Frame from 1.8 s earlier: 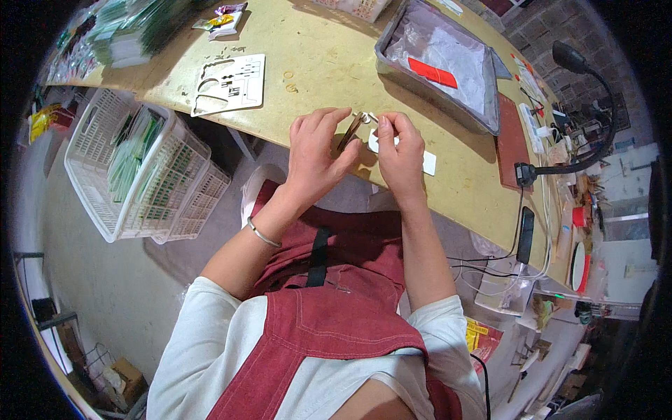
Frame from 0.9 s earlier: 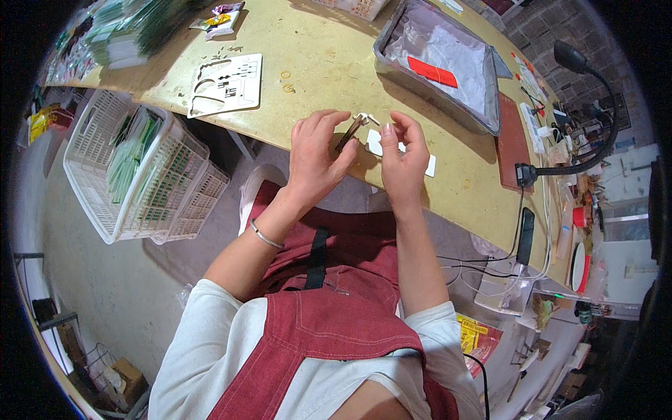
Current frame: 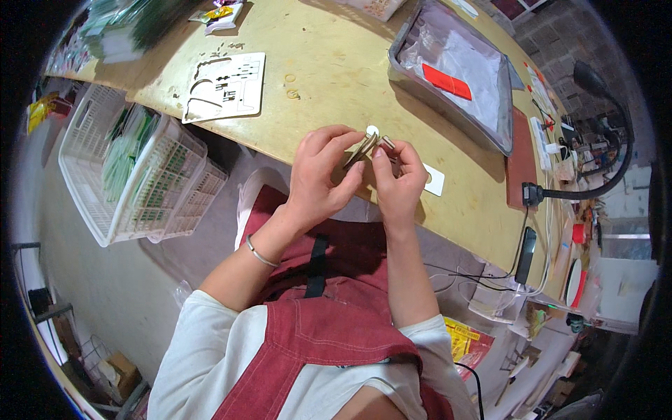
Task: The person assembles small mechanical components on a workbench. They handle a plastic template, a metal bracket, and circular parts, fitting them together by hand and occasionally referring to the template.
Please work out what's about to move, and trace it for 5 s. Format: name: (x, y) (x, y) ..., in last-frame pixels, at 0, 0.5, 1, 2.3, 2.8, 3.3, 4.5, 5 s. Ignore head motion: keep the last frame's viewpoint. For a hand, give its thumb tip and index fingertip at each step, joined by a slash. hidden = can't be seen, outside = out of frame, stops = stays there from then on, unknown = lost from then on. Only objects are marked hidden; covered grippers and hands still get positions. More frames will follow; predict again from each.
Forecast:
left hand: (358, 165)/(359, 137) (359, 166)/(361, 137) (359, 167)/(361, 138) (357, 167)/(356, 135) (355, 167)/(355, 134) (346, 161)/(341, 121) (344, 169)/(347, 130) (339, 167)/(344, 132)
right hand: (376, 149)/(379, 146) (384, 153)/(384, 147) (380, 152)/(381, 148) (373, 153)/(381, 147) (376, 154)/(383, 147) (413, 184)/(407, 201) (368, 206)/(383, 223) (371, 204)/(386, 224)

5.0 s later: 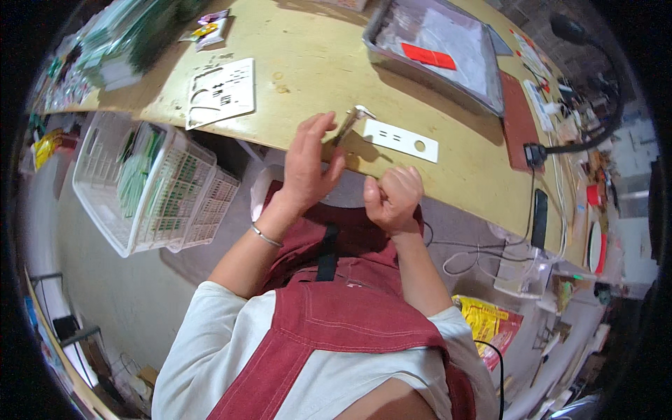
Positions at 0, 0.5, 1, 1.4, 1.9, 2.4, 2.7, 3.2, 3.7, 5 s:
white cut-out template sheet: (222, 91) (222, 91) (222, 91) (222, 91) (222, 91) (229, 92) (226, 102) (218, 123) (239, 116) (336, 143)
small layered bracket assembly: (348, 124) (349, 127) (350, 127) (349, 126) (350, 124) (350, 124) (350, 124) (350, 124) (350, 124) (474, 190)
left hand: (336, 150)/(334, 115) (344, 151)/(337, 115) (344, 151)/(338, 117) (347, 154)/(338, 118) (340, 154)/(326, 117) (199, 121)/(186, 122) (195, 130)/(192, 128) (179, 160)/(178, 153) (198, 156)/(198, 144) (283, 94)/(299, 88)
right hand: (371, 179)/(388, 197) (374, 178)/(391, 197) (374, 179)/(392, 199) (375, 180)/(391, 199) (374, 179)/(392, 198) (372, 180)/(391, 199) (373, 177)/(390, 197) (385, 168)/(397, 184) (345, 126)/(370, 91) (473, 190)/(485, 173)

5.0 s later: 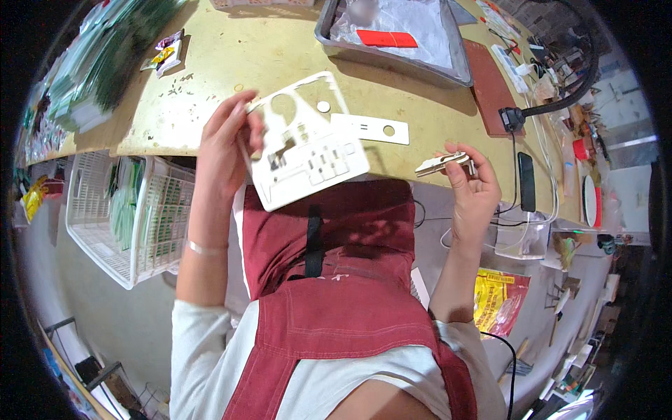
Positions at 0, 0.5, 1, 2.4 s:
white cut-out template sheet: (302, 142) (398, 129) (396, 141) (405, 73)
small layered bracket assembly: (445, 164) (472, 177) (457, 163) (404, 48)
left hand: (240, 106)/(256, 97) (363, 121)/(353, 101) (357, 142)/(344, 116) (363, 72)/(369, 82)
right hand: (446, 163)/(457, 144) (472, 178)/(482, 161) (452, 162)/(460, 148) (384, 79)/(401, 40)

